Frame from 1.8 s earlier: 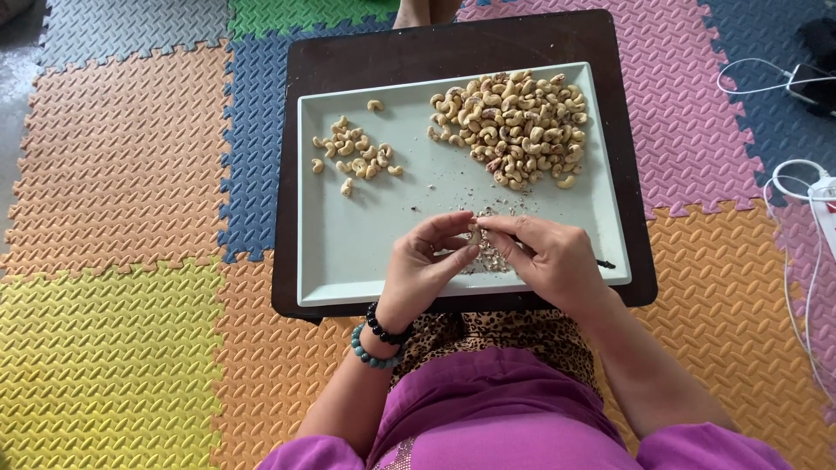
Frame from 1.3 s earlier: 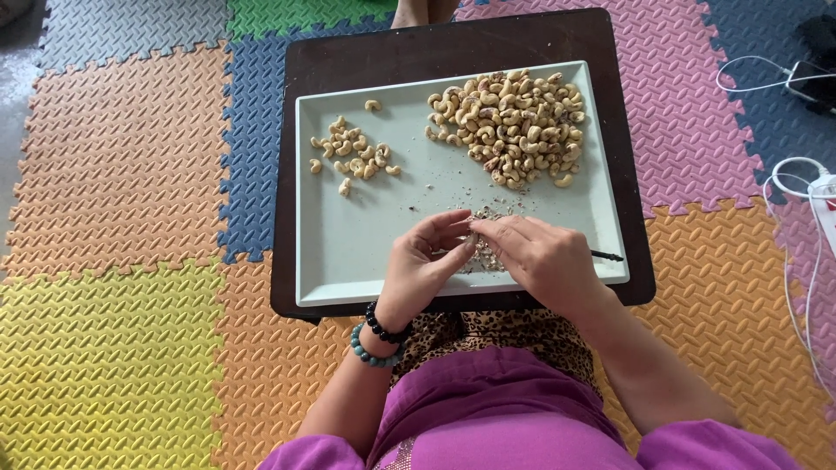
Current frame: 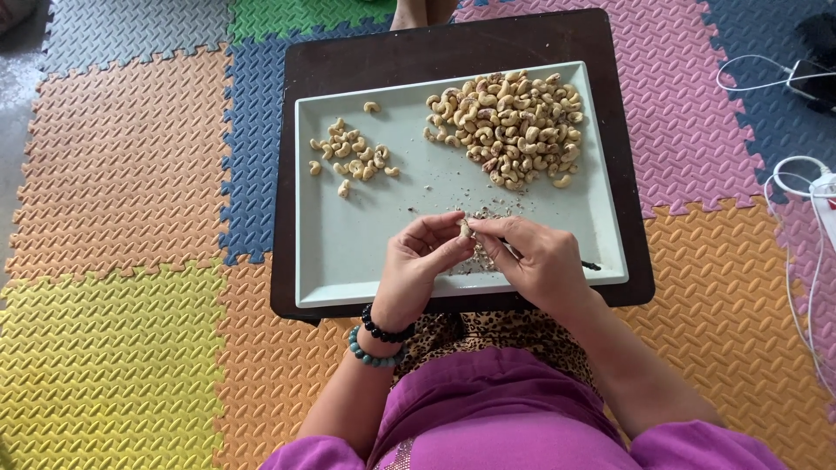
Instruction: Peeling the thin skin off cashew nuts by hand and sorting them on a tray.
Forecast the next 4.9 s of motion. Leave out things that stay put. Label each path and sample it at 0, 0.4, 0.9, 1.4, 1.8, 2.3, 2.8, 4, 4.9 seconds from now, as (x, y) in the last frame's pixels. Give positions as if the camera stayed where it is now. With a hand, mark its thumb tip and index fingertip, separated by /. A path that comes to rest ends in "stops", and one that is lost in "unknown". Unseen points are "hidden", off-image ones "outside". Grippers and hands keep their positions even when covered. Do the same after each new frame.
right hand: (481, 234)/(472, 226) (484, 234)/(479, 222) (482, 236)/(474, 224) (487, 236)/(479, 221) (491, 234)/(481, 222) (487, 236)/(479, 221) (489, 225)/(487, 209) (475, 231)/(467, 218) (479, 232)/(473, 220)

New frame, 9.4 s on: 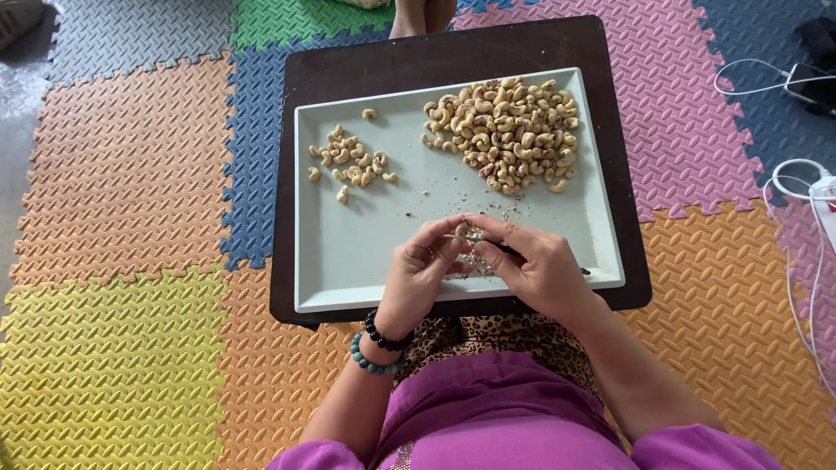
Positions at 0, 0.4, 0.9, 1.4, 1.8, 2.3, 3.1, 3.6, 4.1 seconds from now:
small black-handled knife: (516, 253) (516, 252) (516, 250) (516, 250) (517, 250) (517, 248) (516, 252) (537, 249) (544, 252)
cashew nut: (461, 231) (461, 233) (465, 236) (462, 235) (461, 233) (467, 234) (466, 235) (477, 232) (485, 232)
left hand: (457, 244)/(462, 218) (459, 245)/(463, 220) (464, 246)/(467, 223) (460, 245)/(465, 222) (461, 243)/(464, 219) (465, 246)/(468, 223) (465, 243)/(468, 220) (478, 243)/(482, 216) (487, 249)/(492, 220)
right hand: (478, 247)/(469, 217) (477, 248)/(468, 221) (479, 238)/(471, 227) (475, 243)/(467, 230) (480, 239)/(472, 224) (482, 236)/(474, 229) (479, 243)/(472, 229) (500, 244)/(489, 226) (507, 253)/(501, 228)

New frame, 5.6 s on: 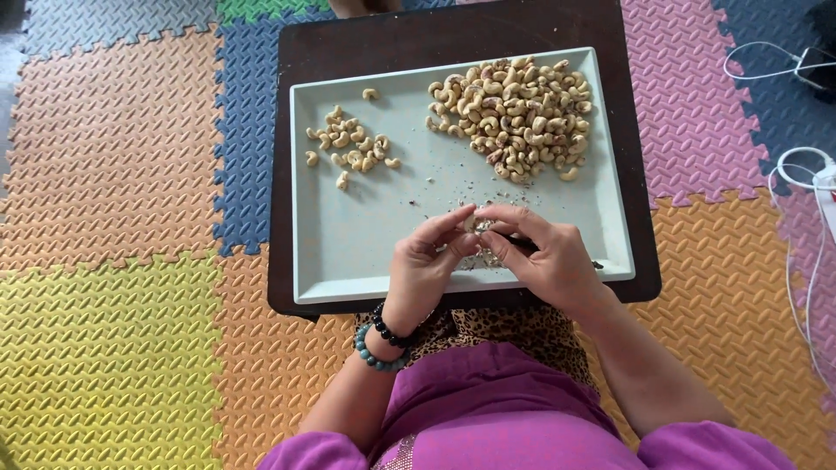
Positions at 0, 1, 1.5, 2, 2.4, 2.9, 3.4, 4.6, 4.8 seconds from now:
small black-handled knife: (525, 244) (608, 235) (581, 238) (553, 241) (530, 243) (520, 239) stops
left hand: (475, 240)/(469, 206) (458, 233)/(469, 207) (459, 224)/(462, 211) (463, 234)/(454, 203) (459, 237)/(457, 209) (458, 235)/(461, 209) (465, 239)/(464, 211) (448, 223)/(454, 209) (456, 230)/(462, 208)
right hand: (482, 236)/(478, 210) (567, 235)/(562, 206) unknown

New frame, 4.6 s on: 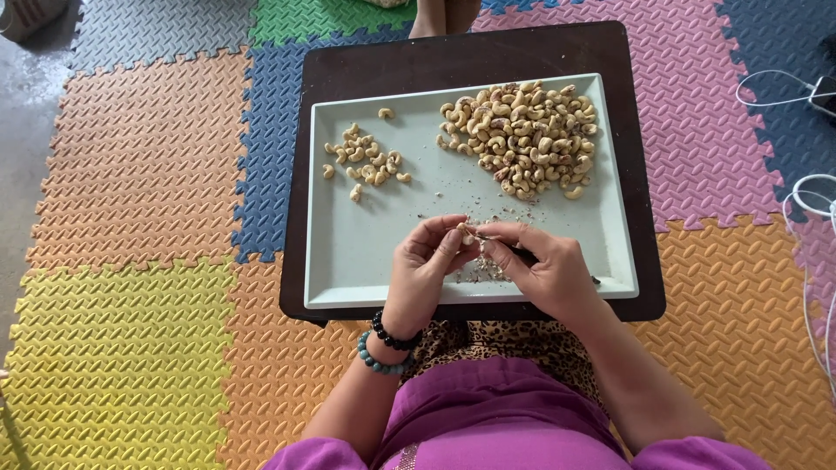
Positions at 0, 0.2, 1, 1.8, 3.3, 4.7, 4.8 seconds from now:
left hand: (454, 233)/(461, 220) (462, 240)/(468, 219) (470, 246)/(469, 222) (471, 246)/(467, 230) (472, 246)/(470, 229) (462, 240)/(472, 228) (463, 240)/(473, 232)

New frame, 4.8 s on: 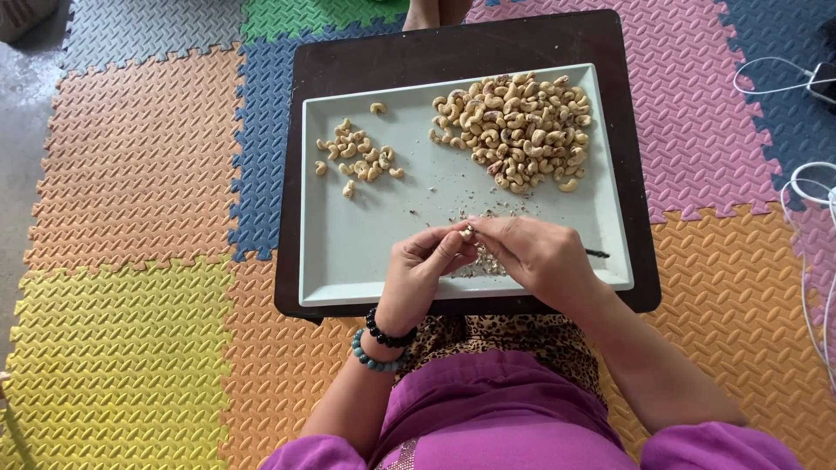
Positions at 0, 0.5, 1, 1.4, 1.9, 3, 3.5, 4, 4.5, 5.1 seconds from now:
small black-handled knife: (524, 242) (516, 246) (507, 247) (520, 241) (516, 244) (517, 249) (547, 231) (552, 230) (526, 249) (522, 249)
cashew nut: (466, 234) (453, 221) (455, 225) (455, 221) (462, 222) (467, 233) hidden hidden hidden hidden
cashew nut: (435, 134) (435, 134) (435, 134) (435, 134) (435, 134) (435, 134) (435, 134) (470, 162) (473, 227) (466, 231)
left hand: (456, 235)/(466, 227) (446, 229)/(455, 208) (448, 230)/(457, 218) (455, 231)/(456, 205) (452, 233)/(460, 208) (475, 244)/(462, 218) (402, 138)/(405, 118) (466, 168)/(461, 157) (469, 236)/(465, 219) (465, 238)/(462, 223)
right hand: (482, 235)/(471, 222) (478, 239)/(468, 217) (470, 237)/(461, 221) (482, 225)/(477, 211) (477, 231)/(470, 213) (479, 241)/(469, 221) (522, 222)/(514, 211) (522, 215)/(515, 200) (490, 234)/(483, 222) (484, 240)/(475, 226)

